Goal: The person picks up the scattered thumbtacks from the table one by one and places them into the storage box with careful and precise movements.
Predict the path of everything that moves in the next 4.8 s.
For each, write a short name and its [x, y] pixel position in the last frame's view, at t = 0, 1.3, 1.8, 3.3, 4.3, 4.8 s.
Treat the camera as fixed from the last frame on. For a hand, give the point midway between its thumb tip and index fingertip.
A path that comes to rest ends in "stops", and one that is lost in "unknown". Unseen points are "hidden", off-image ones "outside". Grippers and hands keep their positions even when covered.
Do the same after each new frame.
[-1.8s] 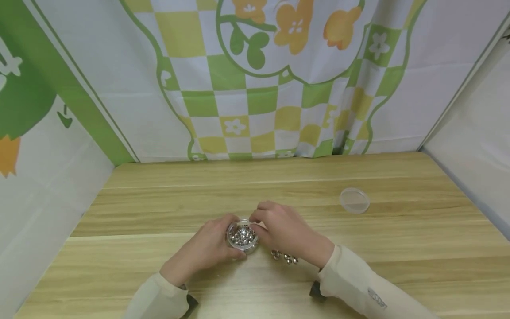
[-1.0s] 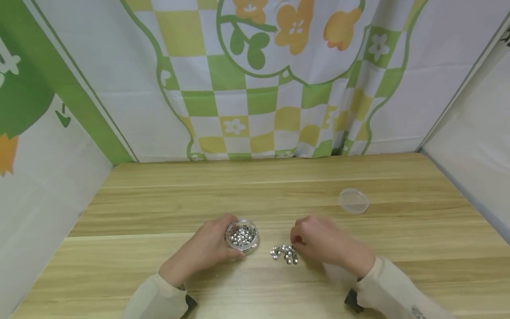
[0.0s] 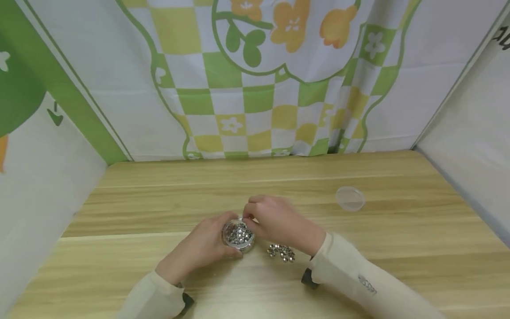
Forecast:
right hand: [240, 220] [278, 244] [279, 244] [249, 222] [273, 241] [268, 235]

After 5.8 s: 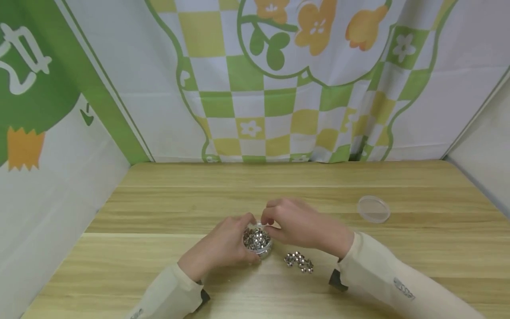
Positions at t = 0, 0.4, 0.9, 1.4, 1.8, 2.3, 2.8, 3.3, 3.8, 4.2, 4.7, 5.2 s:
silver thumbtack: hidden hidden [297, 253] [277, 231] [254, 225] hidden hidden hidden hidden hidden hidden hidden
silver thumbtack: hidden hidden hidden hidden hidden hidden hidden [293, 254] [259, 230] [250, 227] hidden hidden
right hand: [258, 226] [288, 238] [291, 251] [273, 231] [253, 225] [268, 231] [285, 246] [290, 252] [257, 230] [246, 228] [275, 242] [284, 252]

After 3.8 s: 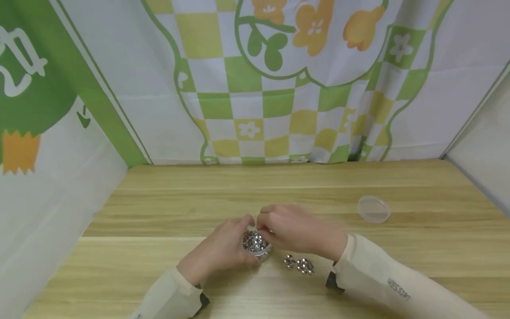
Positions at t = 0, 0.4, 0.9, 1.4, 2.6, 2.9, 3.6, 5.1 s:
silver thumbtack: [290, 257] [290, 257] [290, 257] [288, 256] [254, 231] hidden hidden hidden
silver thumbtack: [286, 261] [286, 261] [286, 261] [286, 261] [286, 261] [286, 261] [286, 258] [261, 225]
right hand: [256, 232] [246, 230] [275, 244] [284, 253] [249, 233] [257, 234] [280, 256] [256, 226]

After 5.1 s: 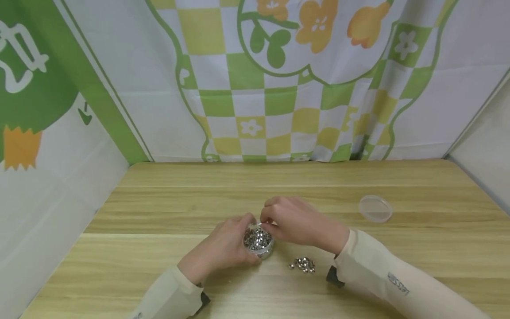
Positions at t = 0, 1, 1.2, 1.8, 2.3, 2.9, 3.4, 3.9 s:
silver thumbtack: [292, 266] [290, 265] [290, 265] [268, 233] [259, 224] hidden hidden hidden
right hand: [257, 225] [286, 266] [286, 266] [266, 233] [256, 224] [285, 243] [299, 256] [299, 252]

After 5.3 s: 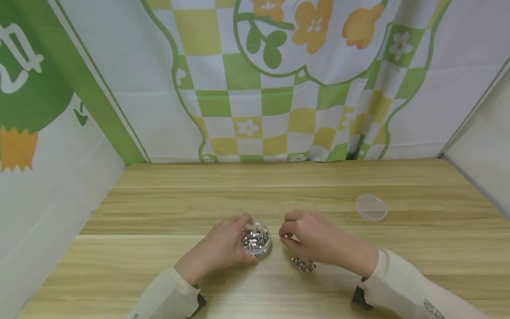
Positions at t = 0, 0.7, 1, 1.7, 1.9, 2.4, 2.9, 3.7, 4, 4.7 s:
silver thumbtack: hidden [302, 261] [301, 260] [264, 228] [259, 227] hidden hidden hidden hidden hidden
silver thumbtack: hidden hidden hidden hidden hidden hidden [297, 258] [298, 259] [295, 249] [244, 234]

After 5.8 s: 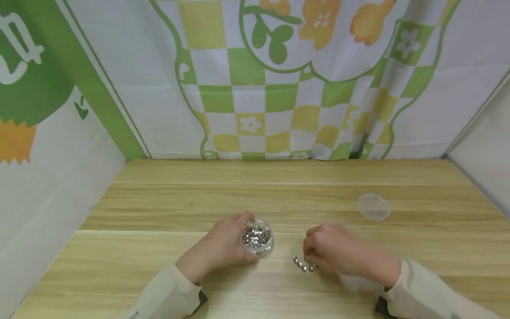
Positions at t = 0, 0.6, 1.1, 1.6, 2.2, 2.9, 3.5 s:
silver thumbtack: hidden [300, 258] [250, 231] hidden hidden hidden hidden
silver thumbtack: hidden hidden hidden [295, 258] [292, 258] [259, 222] hidden
right hand: [300, 256] [295, 252] [247, 233] unknown

